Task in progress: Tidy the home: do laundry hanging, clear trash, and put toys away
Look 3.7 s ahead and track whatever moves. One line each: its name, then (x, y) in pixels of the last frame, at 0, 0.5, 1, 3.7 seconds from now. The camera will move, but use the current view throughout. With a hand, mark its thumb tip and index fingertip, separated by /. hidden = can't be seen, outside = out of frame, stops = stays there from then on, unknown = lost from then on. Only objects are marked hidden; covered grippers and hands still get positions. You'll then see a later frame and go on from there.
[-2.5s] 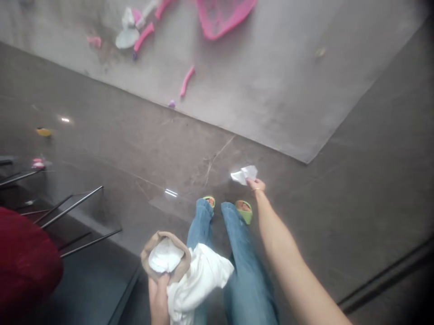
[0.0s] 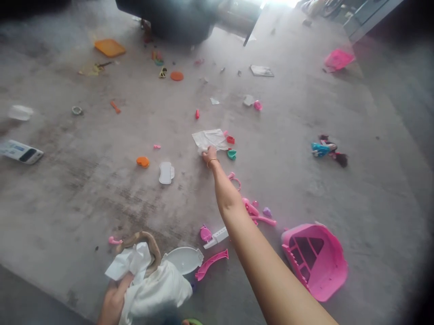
white and beige clothes bundle: hidden (170, 264) hidden outside
crumpled white tissue: hidden (148, 240) hidden outside
large white tissue: (209, 140) (193, 183) hidden hidden
small white tissue: (20, 113) (20, 113) (20, 113) outside
right hand: (203, 153)/(206, 149) (194, 193)/(192, 191) unknown

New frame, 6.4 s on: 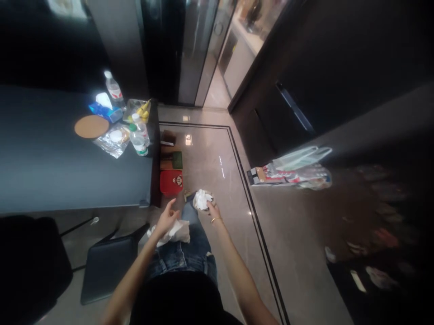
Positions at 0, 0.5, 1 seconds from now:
white and beige clothes bundle: (171, 233) (186, 186) (189, 180)
crumpled white tissue: (203, 200) (196, 168) hidden
left hand: (181, 210)/(175, 199) (180, 172)/(171, 177) (173, 175)/(168, 186)
right hand: (206, 199)/(205, 198) (196, 165)/(197, 166) (184, 173)/(181, 176)

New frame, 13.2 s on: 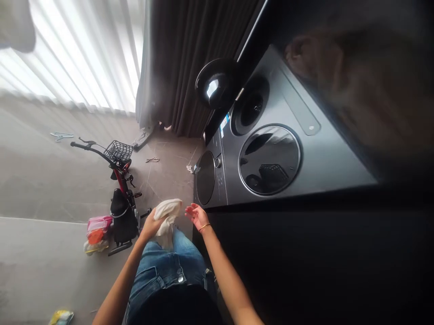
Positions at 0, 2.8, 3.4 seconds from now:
white and beige clothes bundle: (167, 219) hidden (264, 106)
round washing machine door: (269, 160) (269, 160) (278, 154)
left hand: (170, 214)/(166, 207) (227, 111)/(230, 113) (214, 111)/(216, 119)

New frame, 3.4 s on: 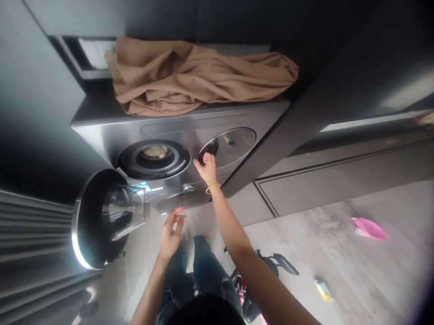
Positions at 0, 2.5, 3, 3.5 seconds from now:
round washing machine door: (227, 146) (285, 175) stops
small pale pink garment: hidden (215, 166) (212, 223) (211, 218)
cream and pink patterned laundry: hidden (225, 159) (221, 160) (215, 161)
left hand: (184, 215)/(184, 210) (223, 188)/(224, 181) (202, 223)/(195, 225) (209, 212)/(200, 207)
right hand: (194, 160)/(199, 157) (223, 159)/(222, 153) unknown

